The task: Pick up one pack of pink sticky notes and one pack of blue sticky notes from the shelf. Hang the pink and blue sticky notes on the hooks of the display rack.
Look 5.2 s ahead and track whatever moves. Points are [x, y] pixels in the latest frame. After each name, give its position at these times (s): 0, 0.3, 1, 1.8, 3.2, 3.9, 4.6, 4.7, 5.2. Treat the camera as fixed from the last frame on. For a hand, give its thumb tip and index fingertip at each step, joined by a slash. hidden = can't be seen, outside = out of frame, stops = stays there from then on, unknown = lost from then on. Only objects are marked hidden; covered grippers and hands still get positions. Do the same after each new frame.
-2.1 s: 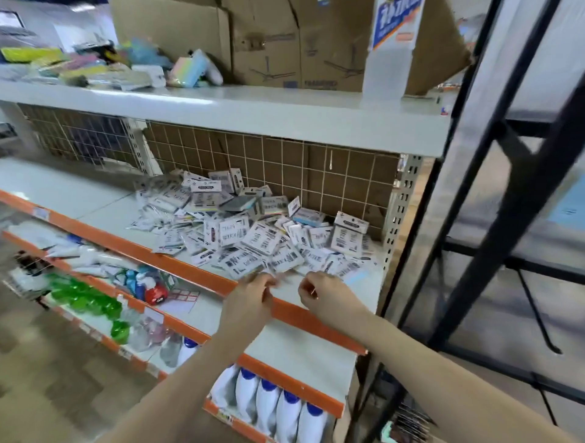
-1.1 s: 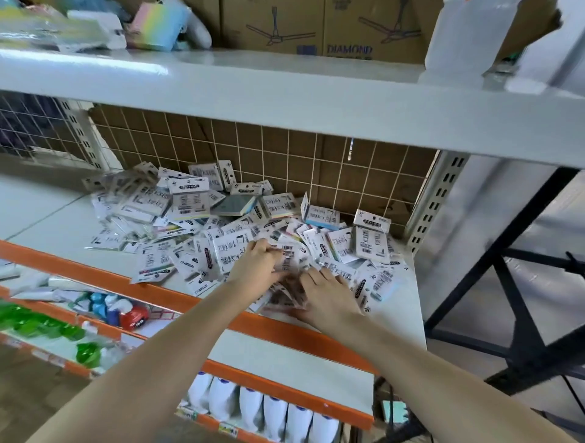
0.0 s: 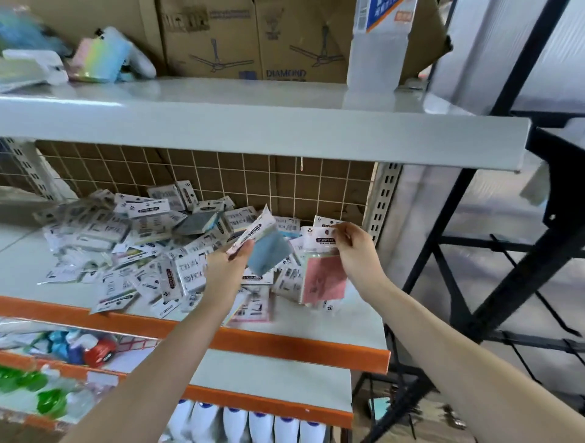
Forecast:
blue sticky note pack: [262, 245] [312, 271] outside outside [582, 170] outside stops
pink sticky note pack: [323, 266] [381, 293] outside outside outside outside outside outside outside
left hand: [250, 239]/[250, 257] [303, 244]/[315, 260] outside outside outside outside outside outside outside
right hand: [337, 228]/[327, 233] [384, 246]/[378, 252] outside outside outside outside outside outside outside

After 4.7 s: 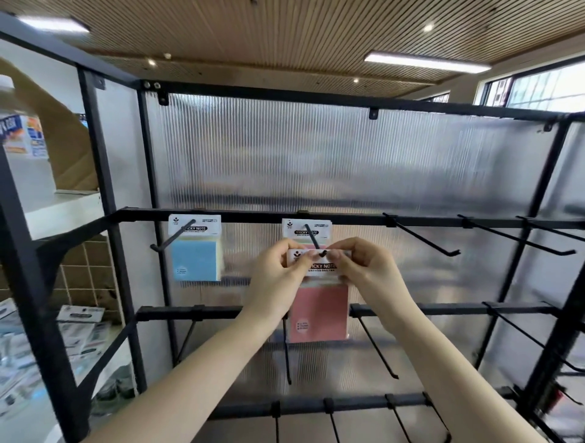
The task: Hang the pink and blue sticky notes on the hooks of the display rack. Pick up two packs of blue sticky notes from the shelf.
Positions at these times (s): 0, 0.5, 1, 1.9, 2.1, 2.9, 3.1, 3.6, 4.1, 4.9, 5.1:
pink sticky note pack: [318, 296] [307, 257] stops
left hand: [317, 249]/[315, 254] [303, 226]/[288, 222] [285, 248]/[269, 255] outside outside outside outside outside outside outside outside
right hand: [327, 251]/[326, 253] [320, 247]/[327, 225] [325, 278]/[330, 280] outside outside outside outside outside outside outside outside

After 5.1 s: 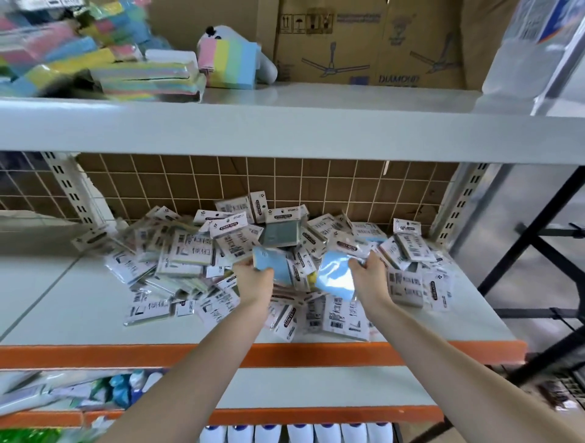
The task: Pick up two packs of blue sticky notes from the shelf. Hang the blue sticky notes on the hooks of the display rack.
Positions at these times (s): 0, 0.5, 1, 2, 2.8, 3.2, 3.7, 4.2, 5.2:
blue sticky note pack: [340, 266] [330, 280] [388, 276] outside outside outside outside outside outside
blue sticky note pack: [276, 269] [299, 273] [311, 271] outside outside outside outside outside outside
left hand: [268, 272]/[257, 263] [296, 271]/[296, 247] [307, 238]/[309, 237] outside outside outside outside outside outside
right hand: [354, 261]/[356, 254] [346, 269]/[348, 252] [405, 253]/[401, 244] outside outside outside outside outside outside

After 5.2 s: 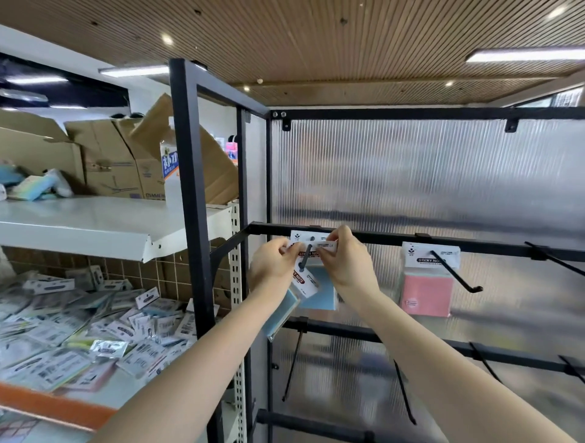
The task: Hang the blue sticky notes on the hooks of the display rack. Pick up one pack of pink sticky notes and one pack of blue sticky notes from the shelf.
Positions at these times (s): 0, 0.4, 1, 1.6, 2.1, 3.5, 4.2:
blue sticky note pack: [289, 300] [291, 296] [299, 337] [301, 308] [314, 274] [311, 264] [311, 264]
left hand: [305, 234]/[289, 259] [298, 236]/[289, 242] [289, 282]/[291, 288] [296, 253]/[300, 260] [304, 242]/[299, 244] outside outside
right hand: [318, 244]/[330, 241] [328, 247]/[339, 241] [304, 306]/[306, 316] [305, 261]/[308, 272] [320, 250]/[326, 245] [201, 436]/outside [36, 414]/[49, 417]

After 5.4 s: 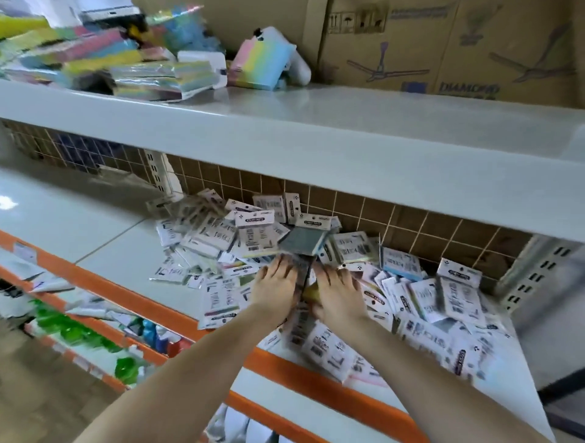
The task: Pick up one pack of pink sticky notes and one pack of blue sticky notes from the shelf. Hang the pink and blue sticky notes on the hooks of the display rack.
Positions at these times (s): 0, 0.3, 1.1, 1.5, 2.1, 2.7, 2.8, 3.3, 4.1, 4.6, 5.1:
pink sticky note pack: hidden hidden [239, 225] [269, 271] [298, 267] outside hidden hidden hidden hidden hidden
blue sticky note pack: hidden hidden [304, 237] [357, 283] [379, 324] outside outside hidden hidden outside outside
left hand: [291, 285]/[294, 261] [286, 283]/[292, 265] [245, 240]/[242, 236] [279, 265]/[278, 269] [321, 246]/[323, 253] [542, 370]/[535, 389] outside unknown
right hand: [312, 306]/[317, 262] [313, 283]/[317, 269] [322, 240]/[321, 237] [374, 289]/[364, 282] [391, 288]/[411, 287] outside outside unknown

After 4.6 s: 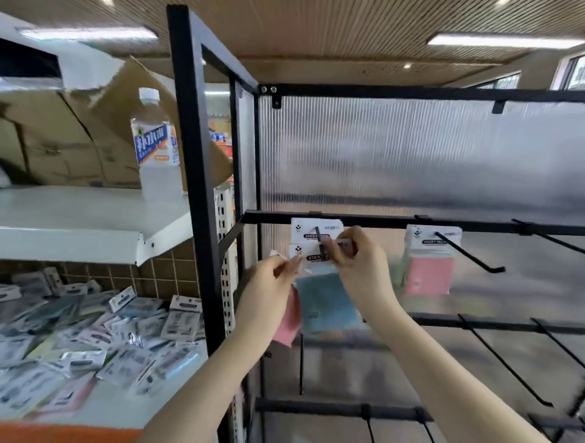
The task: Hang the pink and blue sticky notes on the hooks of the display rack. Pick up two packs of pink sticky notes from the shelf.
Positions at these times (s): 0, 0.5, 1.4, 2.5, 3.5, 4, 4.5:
pink sticky note pack: [287, 311] [286, 325] outside [469, 263] [431, 278] hidden hidden
blue sticky note pack: [324, 288] [319, 264] [315, 259] [315, 259] [315, 259] [315, 259] hidden
left hand: [304, 256]/[302, 272] [271, 271]/[271, 273] [499, 271]/[484, 290] [430, 228]/[416, 230] [275, 414]/[281, 405] outside outside
right hand: [323, 236]/[337, 249] [326, 227]/[336, 236] [509, 288]/[535, 296] [446, 244]/[457, 234] [295, 400]/[291, 404] [58, 439]/outside [29, 403]/[33, 408]

